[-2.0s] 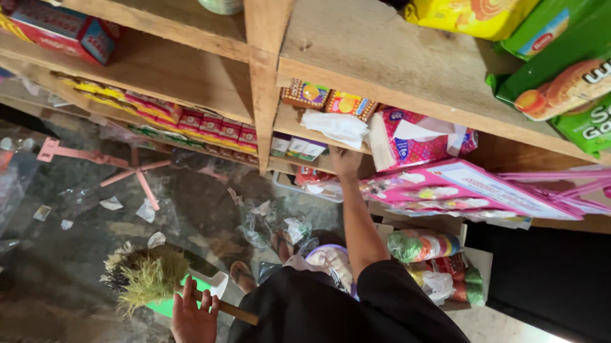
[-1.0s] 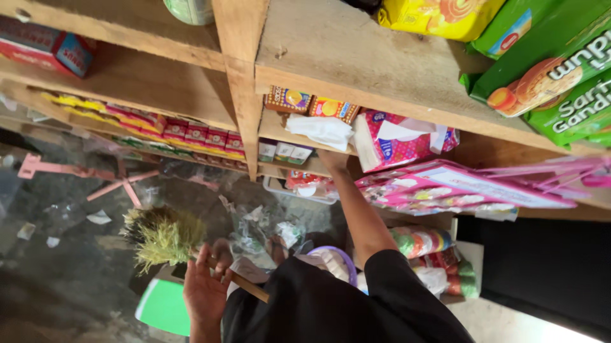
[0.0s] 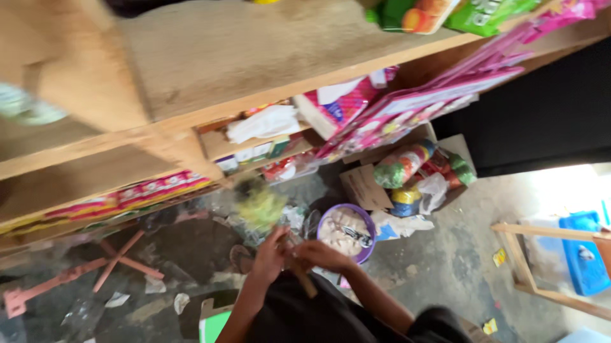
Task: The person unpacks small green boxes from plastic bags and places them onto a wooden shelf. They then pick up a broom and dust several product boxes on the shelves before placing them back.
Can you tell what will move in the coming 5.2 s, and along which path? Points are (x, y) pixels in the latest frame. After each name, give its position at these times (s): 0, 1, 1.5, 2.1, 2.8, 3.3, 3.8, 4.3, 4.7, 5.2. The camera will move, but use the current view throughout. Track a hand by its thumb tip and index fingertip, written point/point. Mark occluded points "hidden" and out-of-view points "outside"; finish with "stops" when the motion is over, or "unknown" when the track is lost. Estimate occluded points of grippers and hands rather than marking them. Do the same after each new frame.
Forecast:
straw hand broom with wooden handle: (270, 221) hidden hidden (323, 152) (311, 130) (338, 112) (343, 157) (323, 155) (252, 174) (235, 166)
bunch of pink carded toy packs: (425, 107) (456, 94) (440, 101) (433, 97) (415, 109) (436, 91) (458, 93) (397, 98) stops
left hand: (278, 232)/(285, 229) (418, 177)/(403, 173) (417, 181)/(403, 179) (414, 179)/(403, 163) (411, 182)/(409, 178) (413, 180)/(408, 161) (392, 194)/(386, 158) (235, 270)/(223, 255) (219, 312)/(210, 300) (204, 341)/(195, 331)
right hand: (301, 254)/(293, 253) (317, 131)/(313, 131) (313, 134)/(310, 140) (316, 184)/(309, 190) (313, 161)/(310, 163) (327, 142)/(322, 153) (338, 169)/(336, 170) (321, 165)/(320, 176) (275, 184)/(273, 181) (242, 189)/(236, 172)

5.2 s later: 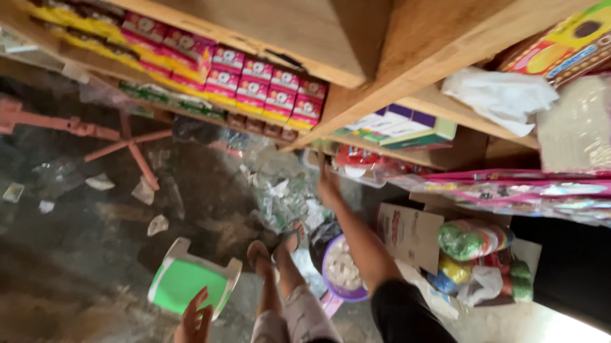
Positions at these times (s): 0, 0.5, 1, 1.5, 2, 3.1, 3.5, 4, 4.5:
straw hand broom with wooden handle: (321, 152) (308, 172) (295, 194) (305, 168) (211, 206) outside outside outside outside
small pink packet: hidden hidden hidden hidden hidden (69, 43) (89, 49) (89, 51) (11, 108)
small orange and white packet: hidden hidden hidden hidden (23, 62) (23, 62) (23, 62) (55, 56) outside
left hand: (207, 309)/(200, 292) (197, 319)/(190, 301) (195, 337)/(182, 322) outside (108, 338)/(95, 324) outside outside outside outside
right hand: (316, 178)/(318, 158) (314, 135)/(322, 126) (307, 213)/(307, 220) (312, 193)/(313, 172) (221, 237)/(233, 238) (48, 54)/(46, 41) (55, 45)/(70, 25) (52, 48)/(66, 45) outside

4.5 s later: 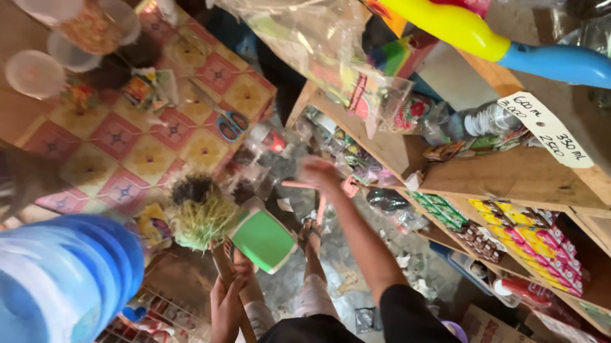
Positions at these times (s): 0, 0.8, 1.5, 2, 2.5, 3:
straw hand broom with wooden handle: (210, 229) (198, 234) (188, 261) (112, 279) (121, 272) (157, 267)
small pink packet: (309, 170) (120, 173) stops
small orange and white packet: (295, 159) (151, 162) stops
plastic bag with red rose print: (409, 111) (409, 111) (364, 175) (150, 164) (129, 137) (129, 137)
left hand: (241, 275)/(244, 269) (234, 281)/(237, 274) (226, 304)/(232, 295) (159, 323)/(161, 313) (169, 314)/(170, 305) (187, 324)/(190, 314)
right hand: (311, 164)/(312, 161) (389, 145)/(393, 152) (374, 159)/(382, 160) (187, 153)/(185, 151) (229, 169)/(220, 158) (370, 107)/(381, 92)

